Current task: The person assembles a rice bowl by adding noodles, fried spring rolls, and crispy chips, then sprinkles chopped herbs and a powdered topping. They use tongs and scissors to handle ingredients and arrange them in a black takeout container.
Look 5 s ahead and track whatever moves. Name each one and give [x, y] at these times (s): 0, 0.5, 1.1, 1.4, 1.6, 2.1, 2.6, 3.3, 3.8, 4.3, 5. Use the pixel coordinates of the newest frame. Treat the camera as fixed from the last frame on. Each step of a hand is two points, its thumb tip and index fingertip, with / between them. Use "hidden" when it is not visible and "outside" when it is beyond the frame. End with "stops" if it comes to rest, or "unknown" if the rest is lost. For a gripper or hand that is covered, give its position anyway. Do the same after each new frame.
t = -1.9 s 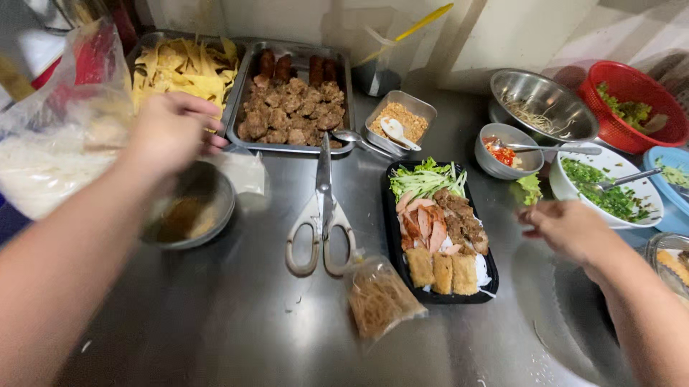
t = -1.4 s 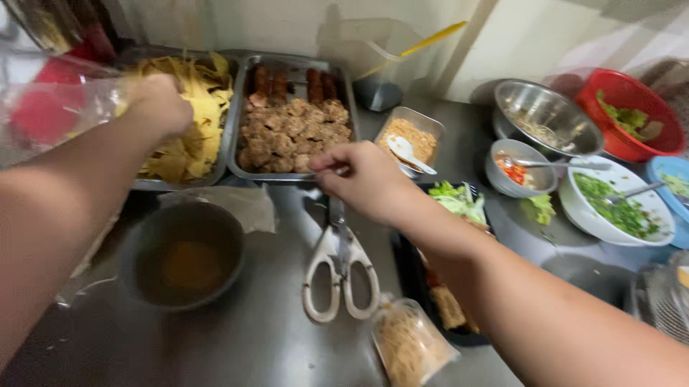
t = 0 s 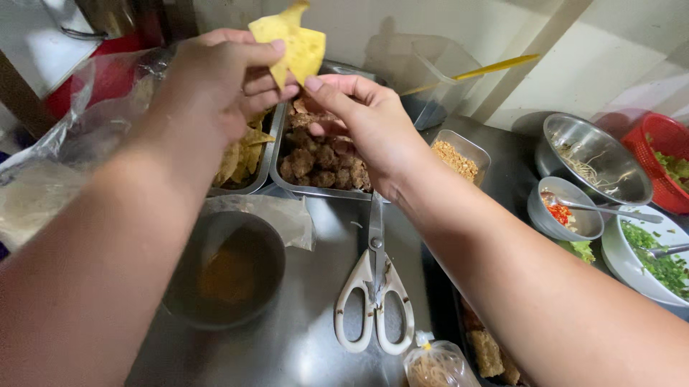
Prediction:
notched yellow crispy chip: [289, 45] [321, 69] hidden hidden hidden hidden hidden hidden hidden hidden hidden
triangular yellow crispy chip: hidden hidden hidden hidden [228, 48] [301, 70] [368, 98] [402, 121] [397, 127] [385, 125] [415, 131]
left hand: [273, 46]/[266, 45] [298, 71]/[285, 78] [241, 79]/[210, 54] [250, 70]/[222, 55] [239, 49]/[221, 46] [286, 74]/[283, 86] [282, 81]/[247, 66] [228, 45]/[212, 43] [213, 41]/[226, 47] [201, 30]/[218, 46] [241, 49]/[248, 61]
right hand: [319, 89]/[314, 94] [344, 109]/[345, 114] [310, 144]/[310, 136] [312, 143]/[308, 136] [322, 131]/[314, 127] [319, 81]/[315, 86] [383, 117]/[381, 119] [419, 144]/[418, 144] [412, 147]/[410, 147] [400, 145]/[399, 147] [435, 154]/[434, 153]

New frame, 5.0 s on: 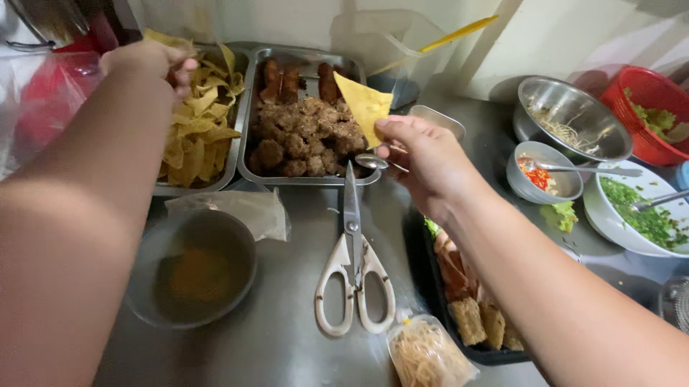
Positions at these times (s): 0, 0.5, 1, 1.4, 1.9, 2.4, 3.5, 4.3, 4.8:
triangular yellow crispy chip: [365, 105] [587, 212] [561, 319] [540, 310] [534, 291] [521, 289] [521, 283] [524, 287] [516, 295]
triangular yellow crispy chip: [167, 42] [412, 154] [517, 306] [503, 303] [507, 293] [515, 297] [513, 294] [504, 291] [488, 286]
left hand: [179, 38]/[190, 52] [401, 164]/[393, 142] [514, 305]/[500, 299] [493, 300]/[478, 291] [493, 283]/[480, 270] [495, 277]/[476, 267] [440, 270]/[422, 271] [516, 306]/[497, 309] [516, 307]/[497, 311]
right hand: [385, 126]/[385, 125] [602, 237]/[607, 236] [567, 353]/[581, 352] [561, 320]/[559, 312] [561, 293]/[544, 292] [553, 292]/[544, 290] [561, 324]/[544, 318] [557, 312]/[544, 307] [548, 315]/[535, 314]

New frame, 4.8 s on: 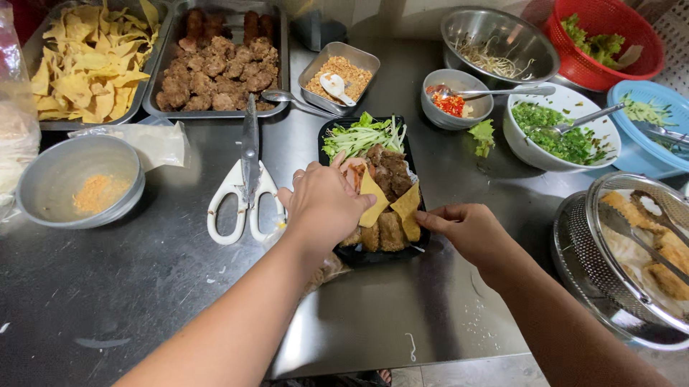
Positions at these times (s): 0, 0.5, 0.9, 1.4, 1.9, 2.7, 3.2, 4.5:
black takeout container with food: [374, 186] [374, 186] [374, 186] [374, 186] [373, 191] [429, 189] [429, 187] [453, 196]
triangular yellow crispy chip: [408, 211] [408, 211] [407, 211] [406, 211] [545, 199] stops
triangular yellow crispy chip: [372, 199] [375, 197] [379, 196] [376, 196] [495, 207] stops
metal fork: [588, 118] [588, 118] [588, 118] [588, 118] [588, 118] [594, 127] [598, 124] [614, 139]
left hand: [373, 206]/[355, 209] [376, 205]/[356, 208] [370, 200]/[361, 192] [368, 204]/[351, 200] [343, 146]/[300, 143] [406, 182]/[370, 177] [410, 205]/[393, 191] [443, 227]/[423, 204]
right hand: [417, 218]/[419, 223] [415, 220]/[423, 226] [410, 211]/[422, 220] [408, 211]/[420, 220] [532, 140]/[522, 144] [610, 122]/[604, 110] [627, 104]/[625, 107] [632, 115]/[616, 121]

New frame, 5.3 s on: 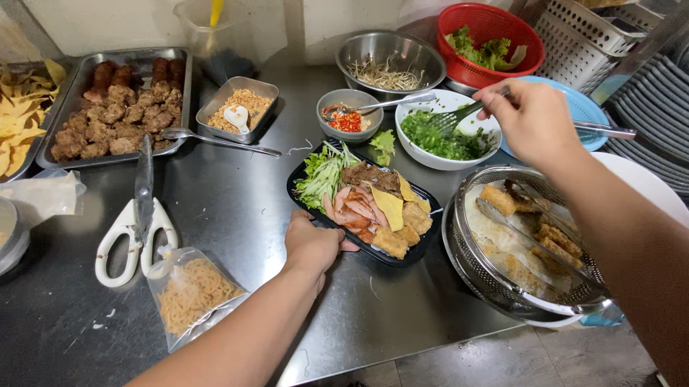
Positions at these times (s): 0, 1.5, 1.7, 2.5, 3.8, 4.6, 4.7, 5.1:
metal fork: [465, 111] [490, 138] [476, 133] [463, 111] [468, 131] [445, 117] [455, 125] [478, 123]
right hand: [483, 104]/[477, 104] [514, 117]/[505, 127] [516, 104]/[503, 113] [470, 117]/[467, 110] [474, 125]/[469, 122] [469, 121]/[460, 115] [475, 117]/[467, 112] [501, 118]/[496, 120]

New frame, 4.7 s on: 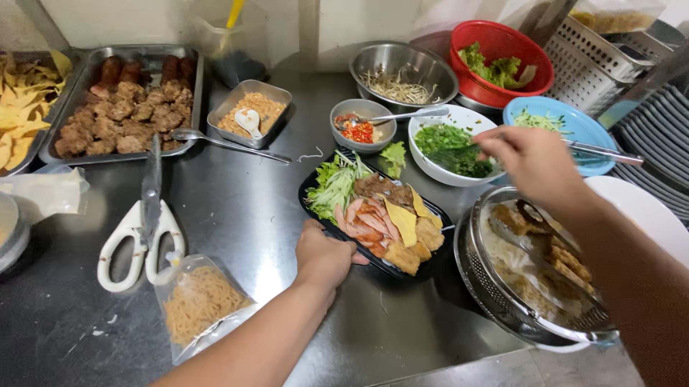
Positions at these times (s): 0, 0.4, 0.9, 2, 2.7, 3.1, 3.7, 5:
metal fork: [479, 146] [500, 145] [485, 145] [486, 161] [427, 176] [425, 179] [421, 186] [485, 160]
right hand: [496, 139]/[487, 133] [520, 141]/[514, 142] [510, 130]/[503, 129] [536, 146]/[523, 149] [446, 191]/[434, 178] [451, 189]/[436, 174] [454, 192]/[442, 180] [527, 141]/[513, 143]

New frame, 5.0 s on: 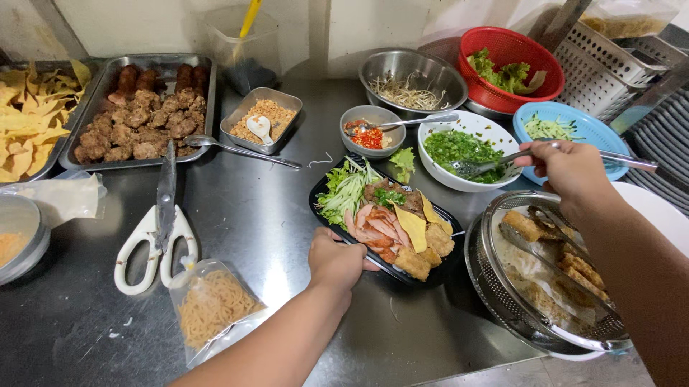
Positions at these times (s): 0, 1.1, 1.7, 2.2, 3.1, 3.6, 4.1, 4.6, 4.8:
black takeout container with food: [385, 221] [383, 222] [384, 223] [365, 224] [304, 215] [293, 213] [293, 215] stops
metal fork: [495, 164] [440, 182] [428, 173] [508, 144] hidden hidden hidden [490, 161] [490, 161]
white soup spoon: [261, 129] [261, 129] [261, 129] [261, 129] [250, 116] [261, 101] [256, 110] [291, 175] [283, 194]
left hand: [360, 250]/[346, 236] [357, 249]/[342, 235] [357, 249]/[343, 234] [331, 235]/[325, 232] [259, 216]/[253, 216] [248, 217]/[241, 206] [249, 220]/[238, 207] [248, 229]/[245, 220] [247, 230]/[242, 219]
right hand: [539, 145]/[524, 148] [461, 197]/[454, 182] [450, 188]/[439, 175] [562, 131]/[550, 136] [272, 136]/[304, 129] [301, 107]/[311, 107] [305, 119]/[305, 130] [370, 181]/[378, 202] [366, 200]/[383, 219]

